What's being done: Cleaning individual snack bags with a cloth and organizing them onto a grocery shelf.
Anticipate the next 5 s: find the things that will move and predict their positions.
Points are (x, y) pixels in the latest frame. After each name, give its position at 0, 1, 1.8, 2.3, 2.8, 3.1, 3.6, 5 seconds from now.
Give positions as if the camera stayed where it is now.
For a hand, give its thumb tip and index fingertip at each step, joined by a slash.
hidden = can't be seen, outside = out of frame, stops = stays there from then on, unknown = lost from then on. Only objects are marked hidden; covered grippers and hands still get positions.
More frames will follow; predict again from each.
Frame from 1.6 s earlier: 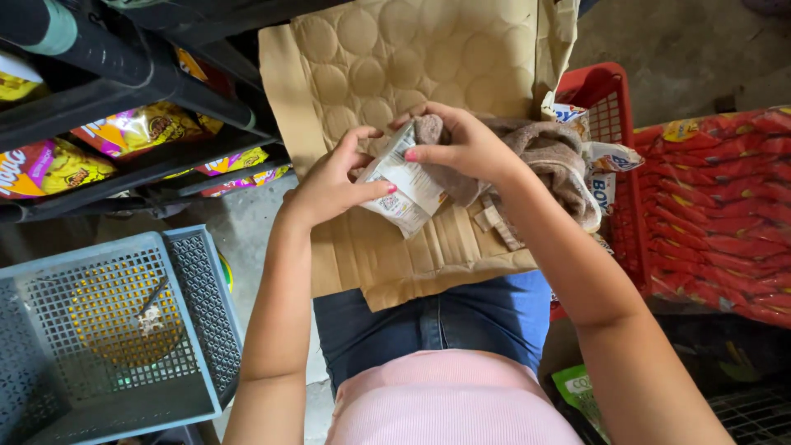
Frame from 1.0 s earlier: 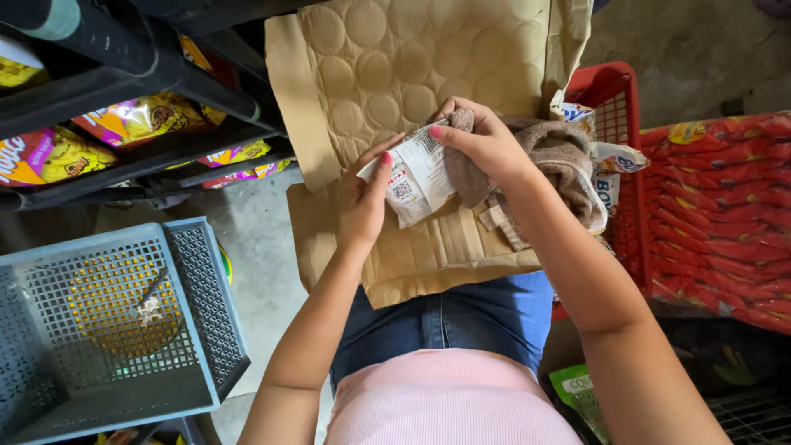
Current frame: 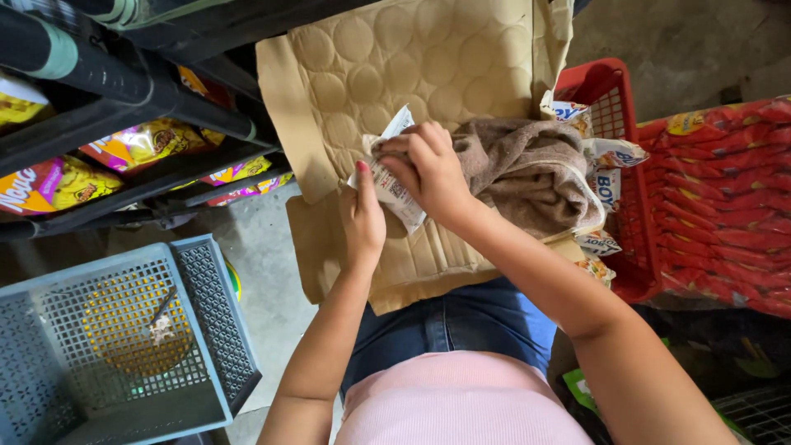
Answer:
white Boy Bawang nuts bag: (393, 173) (403, 177) (371, 153) (400, 196) (384, 220) (400, 207) (371, 198) (375, 197)
brown cloth towel: (522, 173) (529, 176) (541, 177) (531, 176) (535, 161) (533, 163) (528, 169) (512, 168)
left hand: (362, 169)/(387, 185) (369, 173)/(393, 205) (318, 132)/(338, 124) (331, 229)/(381, 198) (364, 255)/(306, 237) (371, 254)/(343, 226) (334, 238)/(306, 216) (363, 242)/(318, 214)
right hand: (379, 162)/(389, 152) (408, 140)/(412, 135) (457, 136)/(453, 137) (430, 138)/(429, 134) (411, 157)/(411, 149) (443, 115)/(437, 117) (448, 126)/(445, 132) (350, 187)/(356, 178)

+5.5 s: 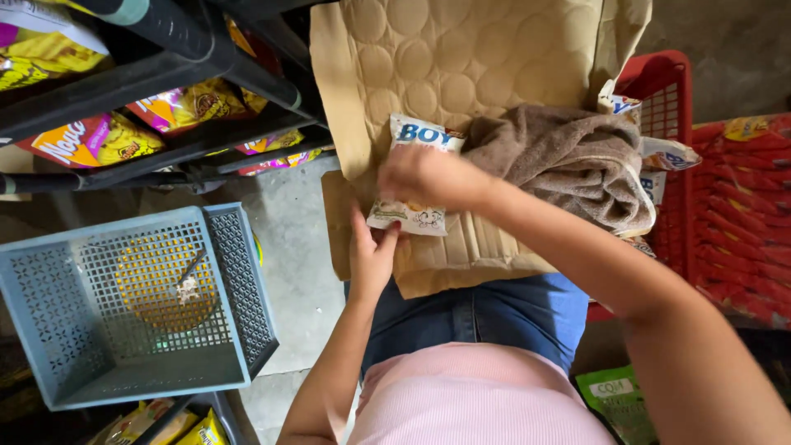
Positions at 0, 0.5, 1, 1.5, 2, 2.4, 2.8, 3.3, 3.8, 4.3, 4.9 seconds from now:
brown cloth towel: (562, 163) (575, 163) (575, 157) (565, 155) (561, 151) (549, 150) (567, 155) (563, 160) (558, 157) (567, 156) (525, 288)
left hand: (404, 229)/(359, 196) (393, 230)/(349, 193) (394, 229)/(347, 196) (391, 226)/(338, 188) (392, 229)/(338, 190) (391, 227)/(343, 191) (399, 234)/(352, 203) (391, 232)/(347, 193) (392, 231)/(340, 193) (393, 236)/(344, 195) (412, 234)/(367, 164)
right hand: (385, 188)/(385, 181) (399, 123)/(408, 116) (387, 202)/(390, 196) (386, 201)/(389, 195) (391, 126)/(395, 117) (395, 191)/(393, 193) (402, 158)/(408, 159) (386, 173)/(398, 168) (387, 194)/(393, 191) (418, 129)/(425, 121) (482, 122)/(427, 166)

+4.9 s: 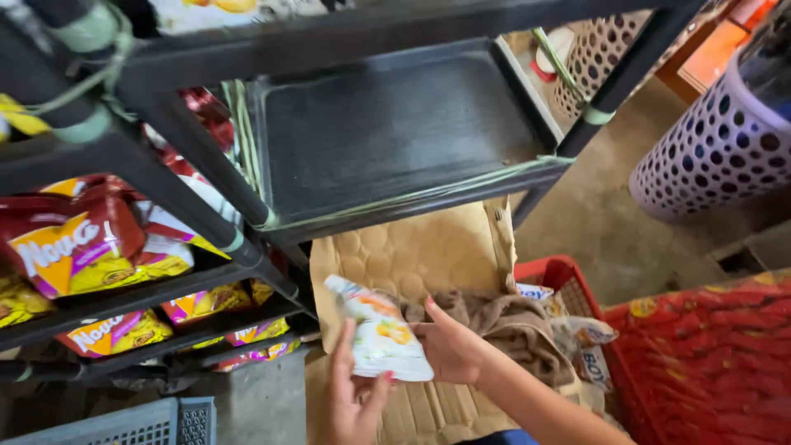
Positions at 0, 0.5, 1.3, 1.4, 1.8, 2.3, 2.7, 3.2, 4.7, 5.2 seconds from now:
white Boy Bawang nuts bag: (381, 331) (433, 331) (424, 337) (423, 333) (526, 233) outside outside outside outside outside
left hand: (388, 383)/(353, 328) (422, 377)/(387, 299) (422, 353)/(408, 312) (418, 345)/(406, 302) (504, 285)/(456, 190) outside (465, 52)/outside (509, 45)/outside (521, 47)/outside unknown
right hand: (431, 296)/(394, 330) (445, 333)/(438, 308) (439, 348)/(438, 293) (439, 358)/(443, 283) (502, 282)/(528, 207) outside outside outside outside outside

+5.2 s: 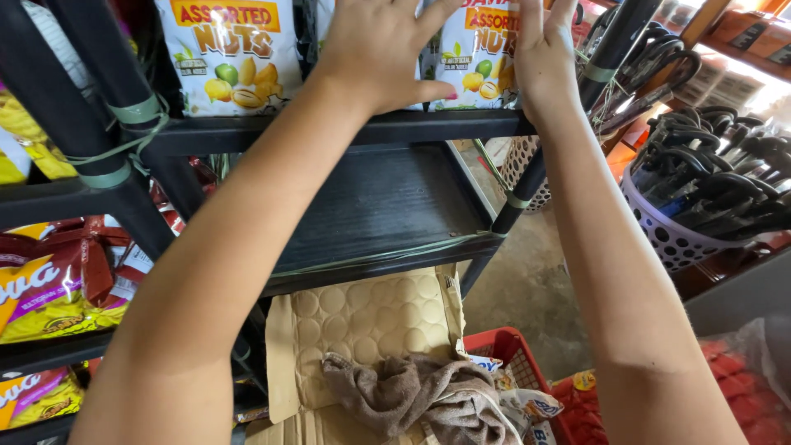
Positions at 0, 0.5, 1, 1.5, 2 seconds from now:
white Boy Bawang nuts bag: (484, 37) (487, 42) (480, 41) (507, 31) (494, 50)
right hand: outside outside/(531, 7) (506, 3)/outside outside (408, 228)/(403, 207)

